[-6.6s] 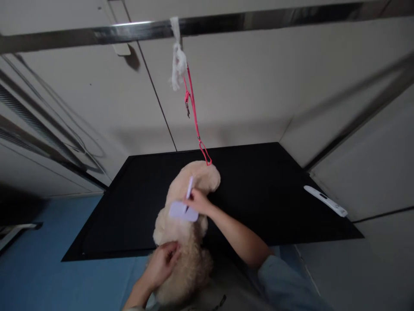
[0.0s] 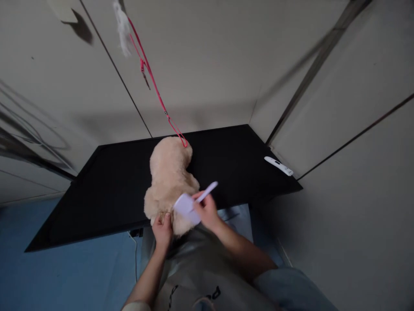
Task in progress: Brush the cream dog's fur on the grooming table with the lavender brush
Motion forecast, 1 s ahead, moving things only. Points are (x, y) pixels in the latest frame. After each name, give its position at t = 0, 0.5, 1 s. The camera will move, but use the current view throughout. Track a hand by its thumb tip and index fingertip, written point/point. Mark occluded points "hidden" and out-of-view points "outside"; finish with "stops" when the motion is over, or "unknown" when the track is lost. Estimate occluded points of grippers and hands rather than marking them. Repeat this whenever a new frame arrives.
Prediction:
lavender slicker brush: (190, 206) (207, 187) (205, 191)
right hand: (196, 197)/(198, 193) (202, 183)/(204, 181) (204, 183)/(207, 181)

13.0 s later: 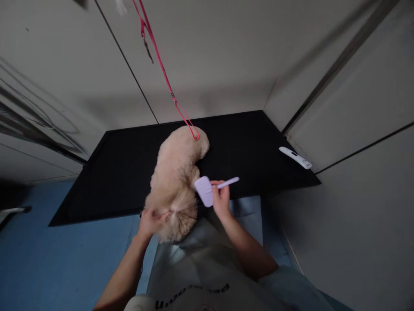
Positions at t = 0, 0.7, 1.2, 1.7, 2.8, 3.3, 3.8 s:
lavender slicker brush: (208, 190) (193, 201) (209, 193) (188, 214) (200, 179) (190, 182) (183, 214)
right hand: (204, 189)/(206, 188) (201, 187)/(203, 187) (204, 187)/(207, 189) (203, 195)/(204, 195) (197, 175)/(200, 175) (186, 176)/(190, 176) (193, 195)/(195, 193)

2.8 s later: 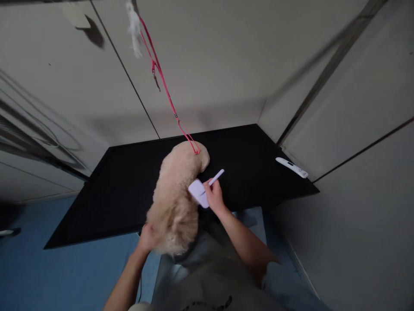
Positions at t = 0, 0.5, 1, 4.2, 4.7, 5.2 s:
lavender slicker brush: (201, 192) (191, 195) (186, 229) (195, 192) (190, 180) (181, 188)
right hand: (199, 188)/(201, 187) (188, 189)/(191, 189) (195, 208)/(197, 207) (190, 194)/(194, 192) (186, 186)/(190, 183) (179, 185)/(182, 182)

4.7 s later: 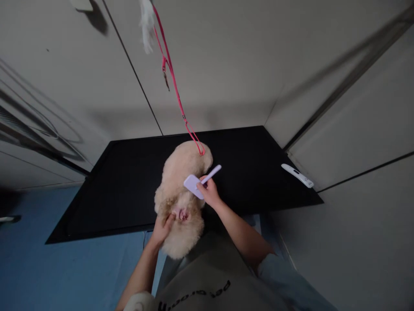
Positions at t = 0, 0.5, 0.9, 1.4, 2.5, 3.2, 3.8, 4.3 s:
lavender slicker brush: (197, 185) (187, 192) (188, 196) (183, 203) (198, 218) (225, 205) (213, 210) (215, 217)
right hand: (192, 191)/(195, 187) (185, 190)/(188, 186) (184, 190)/(187, 186) (183, 194)/(186, 189) (200, 204)/(204, 202) (218, 204)/(222, 204) (208, 207)/(214, 205) (208, 213)/(213, 211)

